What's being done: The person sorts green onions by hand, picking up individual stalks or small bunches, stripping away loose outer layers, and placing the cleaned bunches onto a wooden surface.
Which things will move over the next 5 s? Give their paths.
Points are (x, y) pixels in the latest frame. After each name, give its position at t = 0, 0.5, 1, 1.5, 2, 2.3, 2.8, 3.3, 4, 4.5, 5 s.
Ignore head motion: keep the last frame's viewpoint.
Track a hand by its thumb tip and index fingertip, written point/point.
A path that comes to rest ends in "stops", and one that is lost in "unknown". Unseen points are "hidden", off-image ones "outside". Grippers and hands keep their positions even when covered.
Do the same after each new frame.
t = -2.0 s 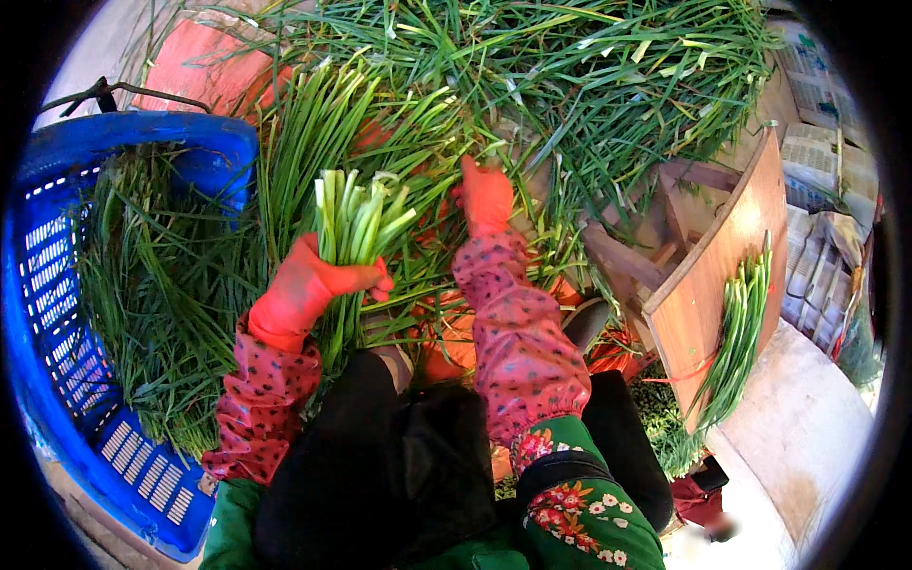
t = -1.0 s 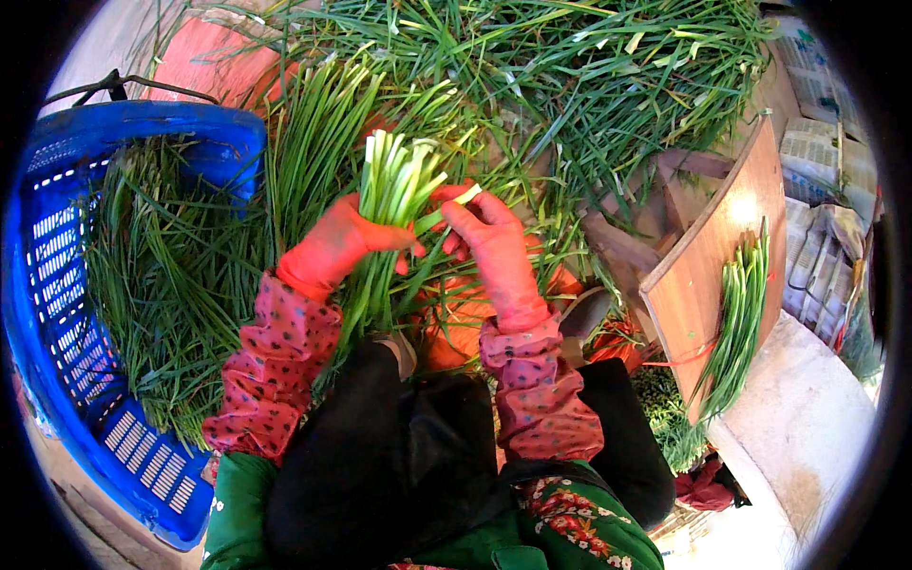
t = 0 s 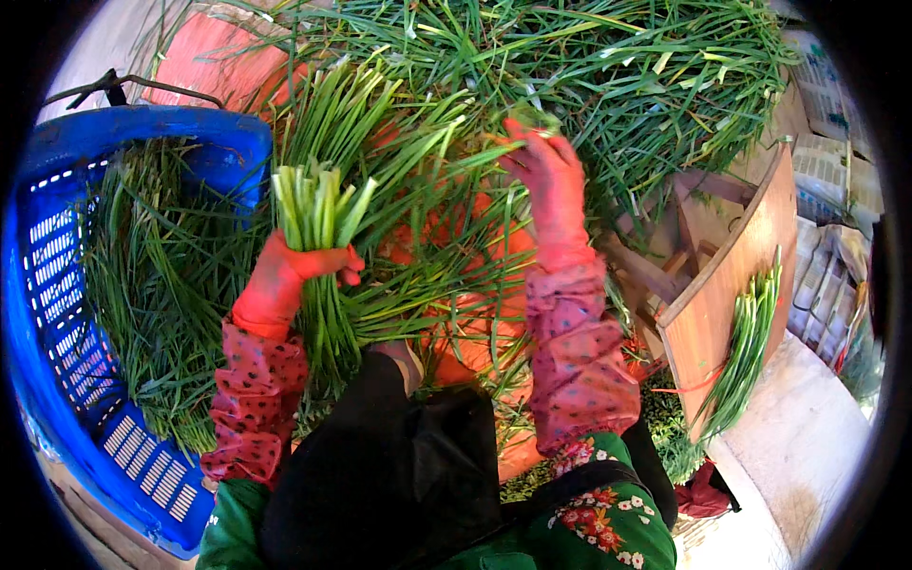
large bunch of green onions: (318, 249) (391, 244) (276, 234) (331, 228) (377, 234) (371, 239) (292, 237) (337, 227) (380, 243) (309, 239) (324, 210)
left hand: (350, 256)/(355, 238) (414, 267)/(420, 219) (290, 220)/(300, 194) (367, 216)/(370, 191) (405, 249)/(422, 208) (390, 254)/(410, 223) (306, 209)/(325, 184) (358, 216)/(375, 189) (405, 225)/(414, 219) (316, 229)/(331, 213) (373, 232)/(397, 143)
right hand: (524, 137)/(519, 142) (444, 198)/(451, 211) (453, 239)/(460, 237) (440, 165)/(441, 178) (508, 220)/(507, 231) (457, 237)/(451, 211) (480, 196)/(496, 205) (423, 214)/(420, 227) (507, 184)/(493, 201) (600, 163)/(596, 153) (637, 168)/(635, 182)

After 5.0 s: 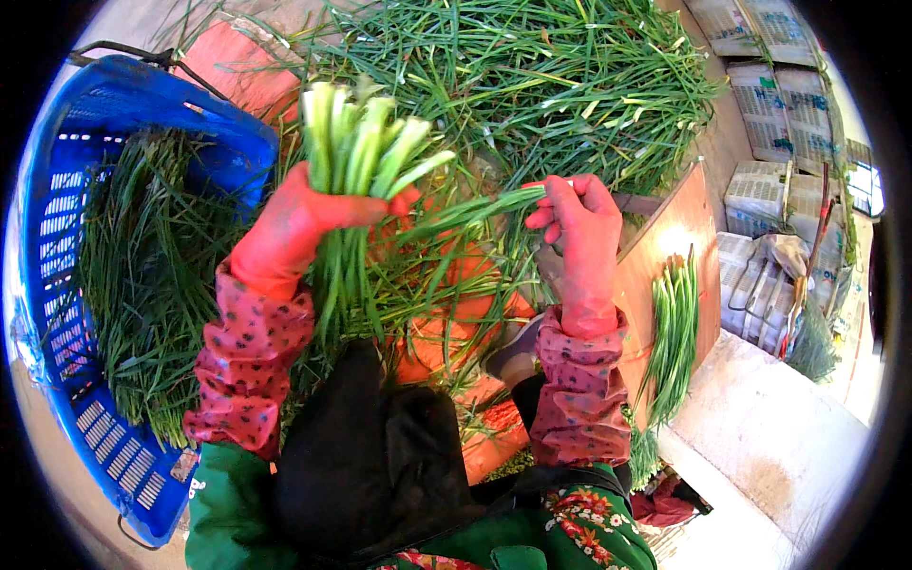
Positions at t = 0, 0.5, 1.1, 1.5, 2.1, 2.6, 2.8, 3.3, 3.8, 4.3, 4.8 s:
large bunch of green onions: (351, 192) (389, 220) (375, 205) (249, 214) (335, 211) (366, 221) (370, 221) (371, 240) (375, 257) (363, 260) (367, 269)
left hand: (384, 206)/(398, 158) (412, 231)/(431, 190) (399, 221)/(404, 182) (237, 157)/(248, 146) (347, 196)/(351, 170) (386, 214)/(394, 175) (388, 216)/(402, 181) (388, 231)/(403, 197) (398, 250)/(412, 223) (384, 232)/(398, 209) (390, 242)/(407, 214)
right hand: (548, 180)/(548, 191) (472, 187)/(471, 191) (404, 222)/(416, 205) (424, 288)/(432, 278) (417, 176)/(414, 181) (419, 186)/(423, 185) (420, 196)/(418, 198) (487, 162)/(482, 146) (407, 185)/(408, 188) (631, 115)/(632, 107) (380, 205)/(385, 173)

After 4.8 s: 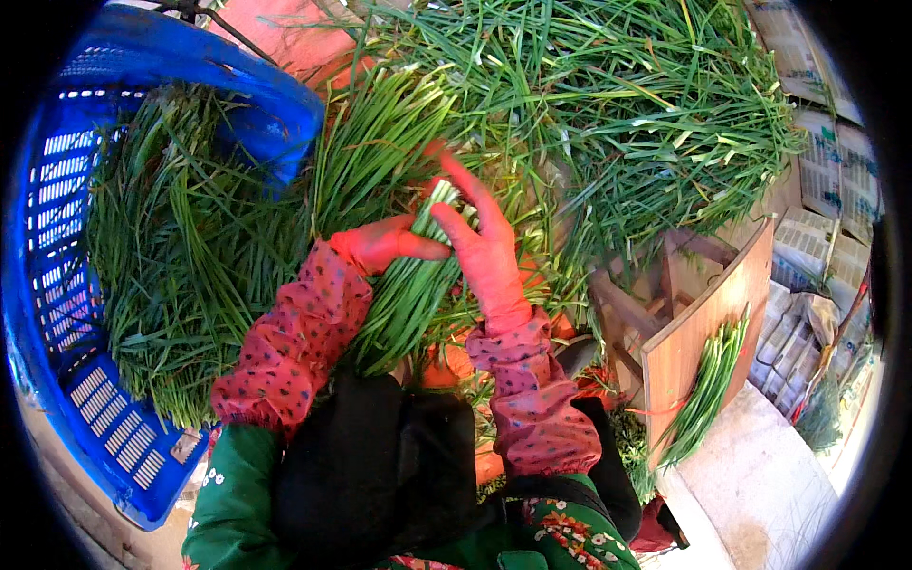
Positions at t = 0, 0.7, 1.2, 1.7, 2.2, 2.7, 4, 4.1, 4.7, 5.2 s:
large bunch of green onions: (416, 278) (654, 242) (496, 486) (503, 502) (447, 534) (324, 499) (400, 517) (420, 521) (635, 538) (715, 400)
left hand: (449, 252)/(468, 218) (371, 255)/(366, 240) (555, 525)/(618, 490) (485, 555)/(506, 533) outside/(445, 553) (349, 550)/(355, 531) (317, 560)/(318, 548) (313, 564)/(314, 551) outside/(298, 568) (308, 523)/(316, 489)
right hand: (442, 207)/(453, 169) (753, 170)/(749, 167) (545, 552)/(570, 547) outside/(529, 568) (494, 552)/(495, 525) (705, 466)/(703, 445) outside/(261, 567) (336, 552)/(276, 559) (623, 552)/(644, 542) (725, 428)/(736, 418)

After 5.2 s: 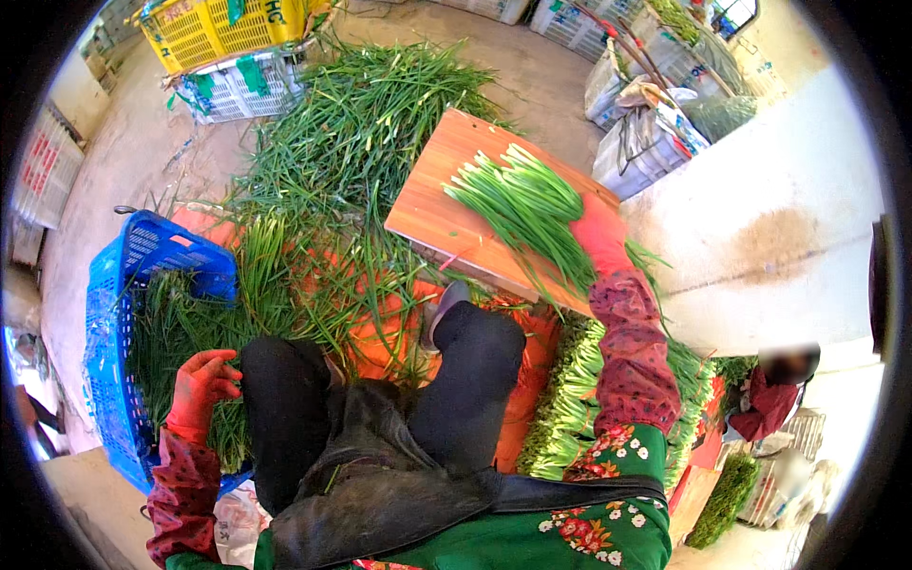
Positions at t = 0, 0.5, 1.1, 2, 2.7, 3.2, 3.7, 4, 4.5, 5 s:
large bunch of green onions: (539, 214) (511, 208) (490, 199) stops
small bunch of green onions: hidden hidden hidden hidden (268, 234) (257, 272) (279, 251) (294, 250) (296, 294) (280, 288)
left hand: (218, 360)/(229, 355) (253, 328)/(260, 328) (269, 283)/(248, 273) (256, 285)/(249, 282) (259, 219)/(267, 218) (254, 254)/(263, 257) (281, 249)/(282, 245) (296, 253)/(299, 250) (294, 291)/(297, 297) (283, 284)/(289, 280)
right hand: (571, 216)/(578, 202) (520, 202)/(528, 163) (303, 267)/(307, 268) (341, 246)/(350, 244) (318, 236)/(315, 228) (308, 246)/(314, 253) (309, 241)/(315, 250) (314, 237)/(323, 239) (313, 289)/(317, 290) (331, 262)/(324, 247)

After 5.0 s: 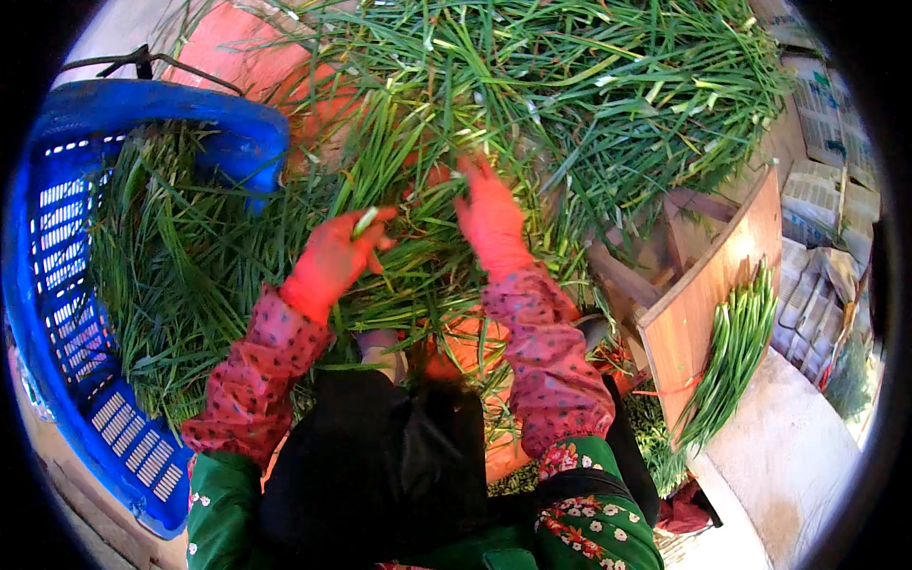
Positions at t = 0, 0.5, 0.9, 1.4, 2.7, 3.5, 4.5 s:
small bunch of green onions: (362, 231) (350, 164) (324, 177) (249, 189) (327, 155) (259, 188) (220, 209)
left hand: (372, 231)/(381, 216) (372, 161)/(351, 150) (346, 166)/(342, 158) (271, 137)/(285, 129) (356, 150)/(357, 143) (270, 142)/(279, 132) (230, 133)/(237, 118)
right hand: (460, 207)/(460, 174) (430, 164)/(440, 168) (405, 175)/(412, 184) (401, 157)/(421, 164) (392, 192)/(396, 198) (409, 137)/(425, 138) (433, 290)/(426, 302)

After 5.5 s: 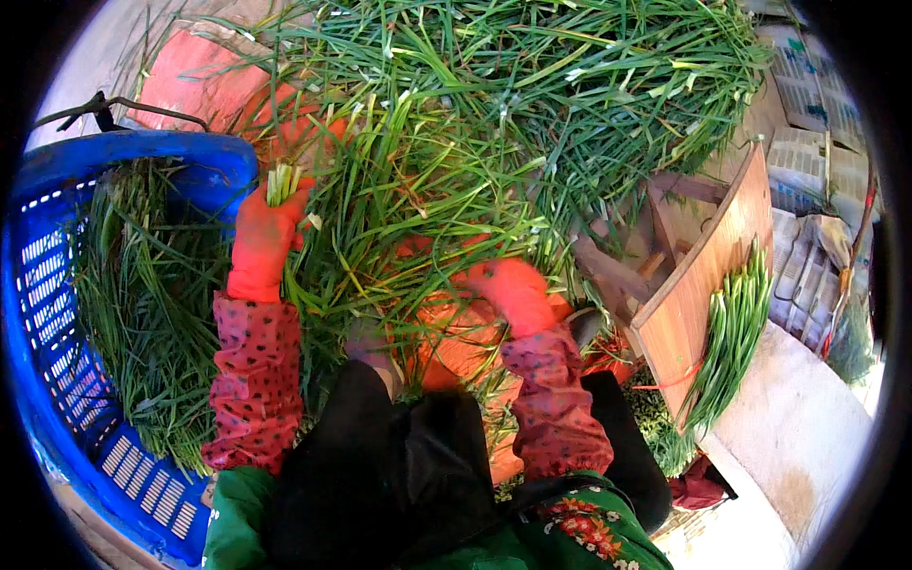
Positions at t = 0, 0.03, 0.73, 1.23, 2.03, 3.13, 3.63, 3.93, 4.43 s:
small bunch of green onions: (288, 221) (288, 221) (352, 219) (280, 255) (313, 223) (337, 220) (178, 265) (302, 258) (412, 331)
left hand: (309, 191)/(313, 185) (308, 191)/(312, 186) (365, 213)/(359, 188) (286, 203)/(285, 199) (335, 170)/(345, 153) (365, 216)/(362, 199) (170, 204)/(178, 193) (317, 221)/(320, 217) (415, 312)/(421, 293)
right hand: (469, 270)/(481, 267) (472, 256)/(486, 254) (369, 239)/(376, 223) (381, 143)/(405, 143) (446, 209)/(458, 189) (430, 202)/(434, 200) (480, 304)/(479, 303) (513, 245)/(521, 235) (462, 314)/(469, 307)

